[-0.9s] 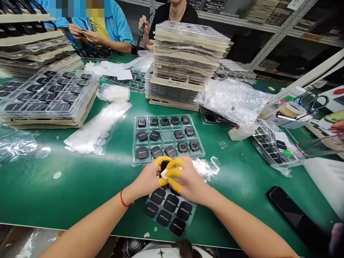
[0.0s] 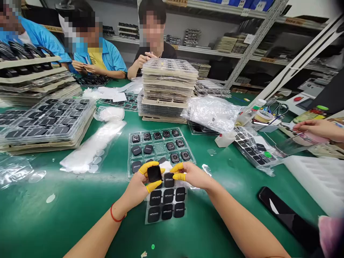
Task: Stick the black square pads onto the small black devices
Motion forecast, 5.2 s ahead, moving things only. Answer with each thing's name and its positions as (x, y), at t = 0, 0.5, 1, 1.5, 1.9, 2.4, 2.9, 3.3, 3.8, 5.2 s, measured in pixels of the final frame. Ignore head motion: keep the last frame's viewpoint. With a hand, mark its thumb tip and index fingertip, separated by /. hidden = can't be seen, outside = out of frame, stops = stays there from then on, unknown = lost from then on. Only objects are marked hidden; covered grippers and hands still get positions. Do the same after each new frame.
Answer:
small black square device: (154, 173) (154, 174) (159, 177) (157, 176) (160, 181) (160, 182) (161, 181) (161, 180) (161, 174) (158, 147)
small black square device: (170, 146) (170, 146) (170, 146) (170, 146) (170, 146) (170, 146) (170, 146) (170, 146) (170, 146) (162, 184)
black square pad with logo: (169, 180) (171, 177) (170, 176) (165, 179) (162, 181) (161, 182) (161, 181) (161, 180) (161, 174) (158, 147)
clear sheet of black pads: (168, 196) (166, 200) (168, 213) stops
left hand: (161, 181)/(158, 165) (162, 180)/(159, 166) (167, 187)/(165, 170) (166, 185)/(164, 170) (166, 189)/(168, 174) (166, 189)/(168, 174) (166, 190)/(169, 174) (165, 190)/(169, 174) (168, 185)/(165, 167) (171, 194)/(165, 166)
right hand: (174, 178)/(170, 176) (173, 171)/(171, 171) (173, 172)/(172, 173) (176, 195)/(175, 199) (165, 176)/(165, 177) (165, 176)/(164, 177) (166, 176)/(164, 176) (159, 184)/(159, 166) (164, 164)/(161, 158) (163, 182)/(159, 175)

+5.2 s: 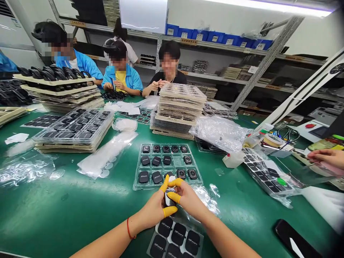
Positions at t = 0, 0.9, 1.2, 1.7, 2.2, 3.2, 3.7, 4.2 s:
small black square device: (170, 198) (168, 194) (167, 192) (166, 187) (162, 182) (169, 195) (170, 197) (178, 161)
black square pad with logo: hidden hidden hidden hidden (168, 194) (170, 195) (170, 197) (178, 161)
clear sheet of black pads: (178, 236) (178, 236) (178, 236) (178, 219) (175, 215) (173, 238) stops
small white wiping cloth: (172, 179) (171, 191) (167, 192) hidden hidden hidden hidden (175, 192)
left hand: (178, 209)/(174, 180) (173, 207)/(175, 190) (173, 204)/(175, 187) (172, 197)/(172, 182) (172, 191)/(167, 178) (176, 205)/(177, 188) (177, 206)/(178, 191) (175, 200)/(173, 192)
right hand: (170, 195)/(167, 187) (173, 191)/(170, 191) (169, 194)/(164, 193) (176, 188)/(173, 185) (174, 192)/(172, 192) (176, 192)/(173, 191) (168, 192)/(165, 185) (180, 159)/(178, 160)

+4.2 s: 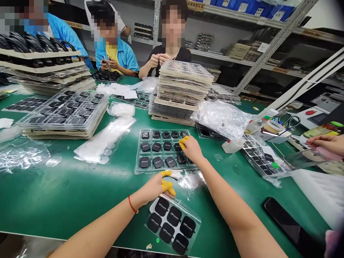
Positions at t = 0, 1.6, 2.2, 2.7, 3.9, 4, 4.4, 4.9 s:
small black square device: (182, 159) (184, 162) (173, 182) (172, 181) (160, 163) (164, 170) (163, 168) (162, 167)
clear sheet of black pads: (173, 218) (173, 218) (173, 218) (173, 218) (177, 181) (181, 182) (181, 182) (180, 177)
left hand: (176, 183)/(173, 175) (175, 180)/(176, 176) (179, 193)/(180, 173) (178, 193)/(179, 176) (168, 169)/(162, 155) (171, 176)/(166, 160) (170, 176)/(167, 159) (169, 172)/(166, 161)
right hand: (181, 145)/(178, 145) (182, 166)/(180, 161) (181, 183)/(179, 184) unknown

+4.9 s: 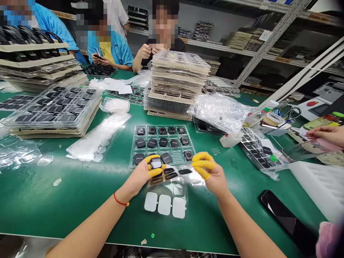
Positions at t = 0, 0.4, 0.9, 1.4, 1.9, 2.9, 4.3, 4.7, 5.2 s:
small black square device: (156, 163) (165, 176) (166, 176) (169, 177) (178, 156) stops
small black square device: (188, 155) (188, 155) (188, 155) (188, 155) (190, 153) (168, 180) (168, 179) (164, 171) (163, 169)
black square pad with logo: (185, 171) (166, 176) (166, 176) (169, 177) (178, 156) stops
clear sheet of black pads: (171, 174) (173, 199) (173, 199) (173, 199) (173, 199) (173, 199) (173, 199) (173, 188) (174, 184)
left hand: (163, 169)/(161, 158) (170, 183)/(173, 168) (170, 184)/(174, 168) (172, 186)/(174, 175) (172, 184)/(173, 177) (174, 193)/(173, 167) (173, 189)/(175, 173) (168, 181)/(169, 164) (168, 181)/(168, 163)
right hand: (194, 166)/(191, 166) (169, 170)/(167, 171) (170, 171)/(167, 171) (169, 167)/(164, 163) (189, 156)/(187, 152) (169, 181)/(165, 175) (170, 173)/(166, 173) (179, 179)/(176, 178) (185, 173)/(179, 174)

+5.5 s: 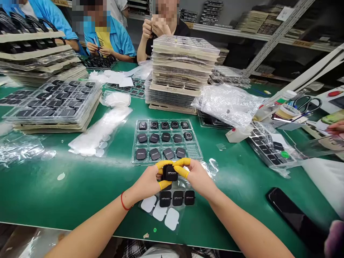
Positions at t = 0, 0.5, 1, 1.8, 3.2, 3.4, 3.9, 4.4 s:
small black square device: (169, 173) (169, 172) (179, 163) (193, 149) stops
small black square device: (188, 135) (188, 135) (188, 135) (184, 137) (164, 178) (168, 173) (165, 166) (163, 164)
black square pad with logo: (171, 173) (169, 172) (179, 163) (193, 149) stops
small white wiping cloth: hidden hidden (173, 168) (173, 168) (163, 175) (164, 179) (178, 159) (178, 159)
left hand: (172, 182)/(176, 164) (171, 181)/(177, 164) (173, 181)/(176, 168) (171, 171)/(172, 166) (172, 186)/(176, 174) (172, 186)/(176, 171) (171, 173)/(169, 158) (172, 172)/(168, 159)
right hand: (176, 168)/(172, 166) (175, 168)/(171, 166) (180, 157)/(176, 152) (181, 143)/(182, 139) (171, 176)/(166, 176) (169, 177)/(165, 175) (172, 172)/(170, 167) (175, 174)/(171, 175)

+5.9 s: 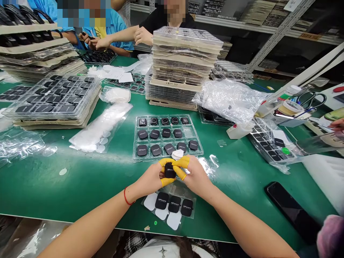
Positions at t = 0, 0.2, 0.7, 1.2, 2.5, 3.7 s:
small black square device: (169, 171) (171, 170) (190, 132) stops
small black square device: (185, 120) (185, 120) (185, 120) (184, 118) (168, 176) (152, 153)
black square pad with logo: (170, 171) (171, 170) (190, 132) stops
clear sheet of black pads: (175, 199) (175, 199) (175, 199) (175, 199) (175, 199) (167, 175)
left hand: (176, 179)/(178, 165) (178, 180)/(178, 164) (175, 175)/(175, 174) (170, 167)/(167, 160) (172, 187)/(176, 169) (164, 158)/(158, 143)
right hand: (175, 166)/(172, 166) (169, 173)/(169, 157) (192, 131)/(189, 130) (182, 116)/(183, 114) (198, 160)/(192, 156) (179, 164)/(177, 153)

